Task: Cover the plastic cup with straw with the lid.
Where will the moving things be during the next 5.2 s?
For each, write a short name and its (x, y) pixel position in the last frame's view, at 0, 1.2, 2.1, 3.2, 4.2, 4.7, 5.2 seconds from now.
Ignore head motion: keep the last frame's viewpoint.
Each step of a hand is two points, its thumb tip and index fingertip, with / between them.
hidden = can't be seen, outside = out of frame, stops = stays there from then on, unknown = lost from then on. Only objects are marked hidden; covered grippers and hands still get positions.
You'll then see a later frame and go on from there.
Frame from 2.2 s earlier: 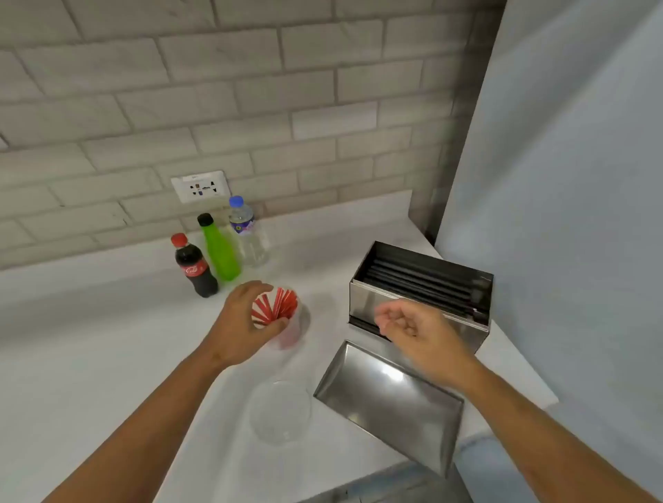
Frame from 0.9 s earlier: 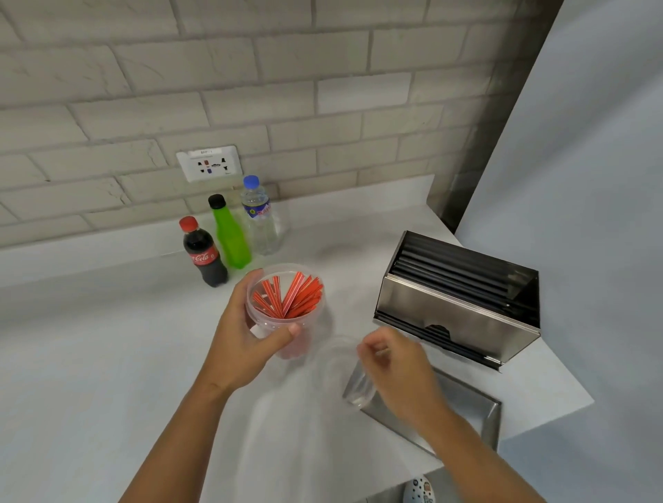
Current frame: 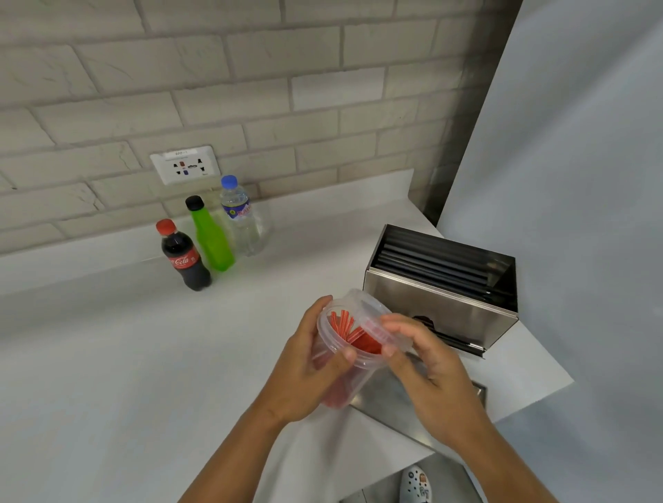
clear plastic cup of red straws: (345, 351) (371, 338) (370, 334) (370, 325) (369, 329) (370, 319) (367, 323)
clear round plastic lid: (367, 318) (383, 323) (401, 314) (403, 308) (408, 331) (407, 302) (410, 327)
left hand: (359, 340)/(344, 294) (386, 342)/(368, 295) (351, 313)/(356, 310) (338, 291)/(356, 301) (351, 286)/(368, 295) (353, 292)/(356, 288) (348, 278)/(361, 285)
right hand: (388, 342)/(378, 323) (400, 327)/(394, 306) (382, 316)/(389, 268) (386, 312)/(395, 265) (374, 349)/(378, 269) (388, 298)/(383, 256) (374, 359)/(374, 265)

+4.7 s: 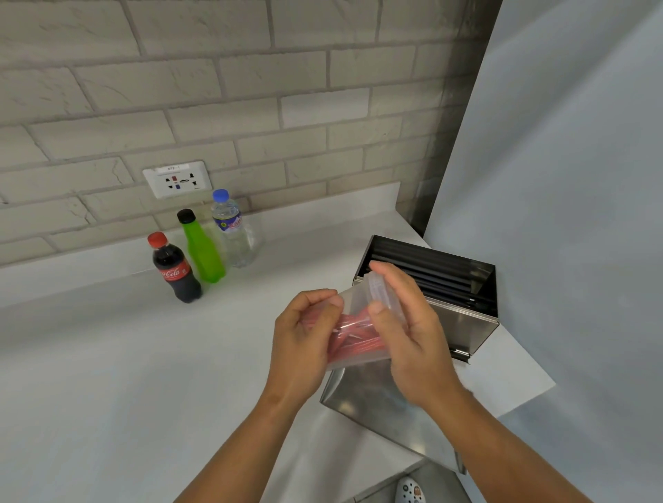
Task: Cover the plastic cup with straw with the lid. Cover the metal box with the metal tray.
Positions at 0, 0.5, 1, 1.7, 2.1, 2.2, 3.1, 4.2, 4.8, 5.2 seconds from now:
clear plastic cup of red straws: (355, 326) (352, 329) (347, 325) (337, 315) (335, 311) (333, 308) (350, 308) (302, 326) (259, 339) (257, 332)
clear round plastic lid: (385, 306) (387, 328) (372, 312) (356, 304) (352, 294) (349, 290) (353, 295) (301, 311) (256, 327) (255, 326)
left hand: (338, 300)/(342, 296) (334, 287)/(347, 293) (326, 287)/(340, 298) (315, 279)/(337, 283) (303, 289)/(331, 289) (300, 289)/(329, 288) (322, 268)/(338, 264) (278, 306)/(277, 299) (234, 327)/(219, 319) (312, 344)/(310, 329)
right hand: (371, 305)/(366, 265) (357, 362)/(357, 273) (349, 317)/(347, 275) (338, 316)/(333, 269) (357, 289)/(352, 256) (366, 279)/(352, 271) (378, 278)/(372, 291) (326, 312)/(327, 305) (289, 333)/(295, 324) (403, 353)/(402, 342)

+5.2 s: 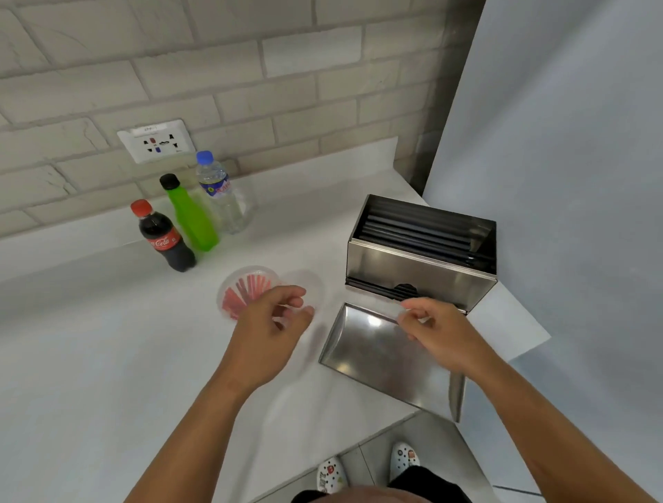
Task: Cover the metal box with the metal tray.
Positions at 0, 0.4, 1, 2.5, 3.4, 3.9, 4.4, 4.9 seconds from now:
shiny metal tray: (393, 360) (401, 358) (397, 314) (461, 196) (446, 209) (441, 214) (445, 217) (445, 217)
left hand: (308, 308)/(305, 293) (349, 349)/(341, 345) (320, 295)/(325, 275) (368, 204)/(367, 230) (375, 197)/(365, 222) (367, 201)/(373, 209) (371, 223)/(369, 208) (378, 256)/(372, 208)
right hand: (401, 314)/(399, 303) (458, 358)/(465, 355) (443, 327)/(451, 331) (518, 223)/(529, 188) (493, 227)/(493, 233) unknown

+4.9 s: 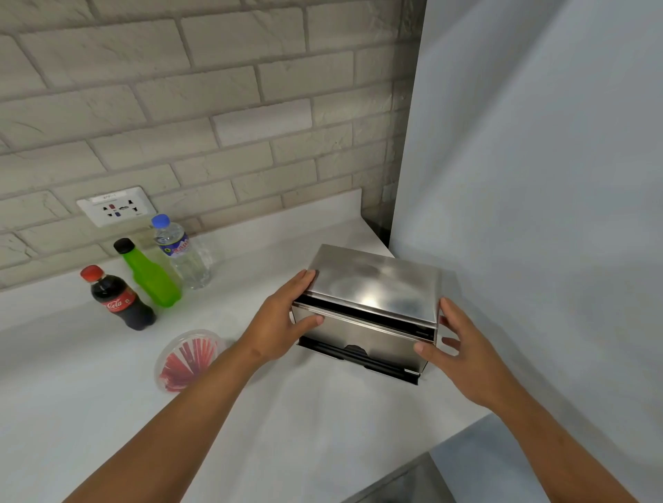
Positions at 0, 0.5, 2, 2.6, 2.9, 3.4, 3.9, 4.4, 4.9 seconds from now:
left hand: (320, 318)/(312, 269) (321, 317)/(309, 275) (384, 338)/(392, 310) (390, 331)/(391, 310) (396, 305)/(398, 284) (399, 302)/(401, 279) (317, 278)/(320, 264) (297, 287)/(310, 278) (300, 285)/(310, 273)
right hand: (418, 346)/(440, 295) (419, 346)/(440, 301) (419, 347)/(417, 318) (418, 345)/(417, 316) (421, 309)/(427, 280) (418, 305)/(423, 281) (365, 295)/(364, 276) (318, 276)/(318, 258) (326, 281)/(328, 260)

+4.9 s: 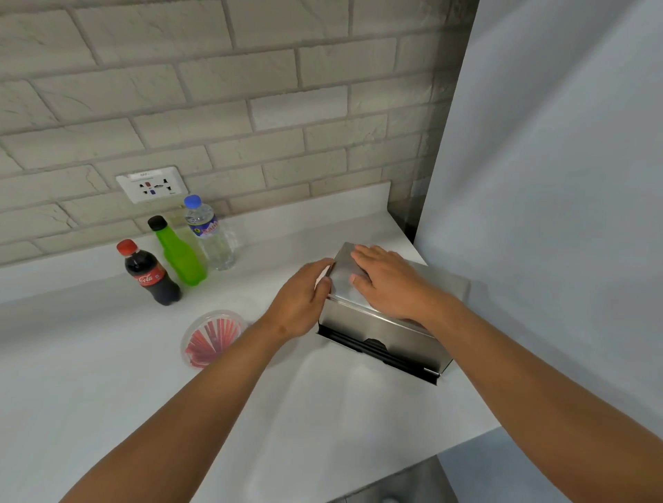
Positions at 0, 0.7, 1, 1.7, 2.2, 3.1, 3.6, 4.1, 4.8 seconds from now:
shiny metal tray: (396, 286) (392, 290) (396, 289) (361, 241) (355, 209) (356, 196) stops
metal straw dispenser box: (388, 316) (388, 316) (389, 316) (363, 265) (358, 234) (359, 221) stops
left hand: (325, 275)/(335, 264) (364, 280)/(360, 254) (363, 283)/(353, 252) (327, 258)/(305, 230) (326, 226)/(306, 204) (329, 214)/(314, 193) (328, 214)/(310, 193) (327, 215)/(309, 195) (307, 243)/(297, 227)
right hand: (352, 274)/(354, 252) (405, 294)/(420, 272) (417, 317)/(455, 282) (389, 256)/(415, 221) (381, 218)/(401, 191) (381, 205)/(398, 179) (381, 204)/(398, 180) (381, 206)/(396, 183) (377, 225)/(390, 205)

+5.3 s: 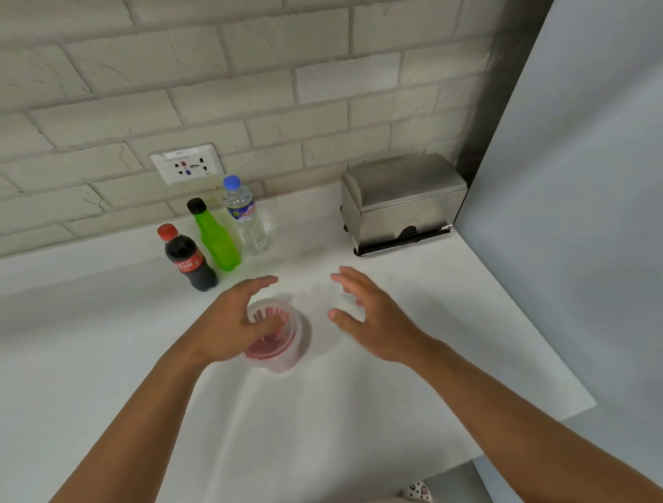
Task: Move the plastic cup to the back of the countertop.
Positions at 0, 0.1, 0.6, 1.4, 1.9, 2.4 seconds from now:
clear plastic cup of red straws: (273, 337) (273, 337) (277, 332) (316, 248) (320, 230) (319, 229)
clear round plastic lid: (269, 330) (269, 330) (271, 325) (311, 236) (316, 216) (316, 216)
left hand: (281, 316)/(276, 277) (275, 331)/(264, 288) (261, 356)/(251, 305) (303, 256)/(289, 226) (311, 235)/(295, 204) (311, 231)/(290, 202)
right hand: (331, 312)/(332, 277) (313, 330)/(312, 293) (286, 352)/(295, 311) (328, 253)/(326, 236) (332, 230)/(336, 217) (331, 223)/(331, 207)

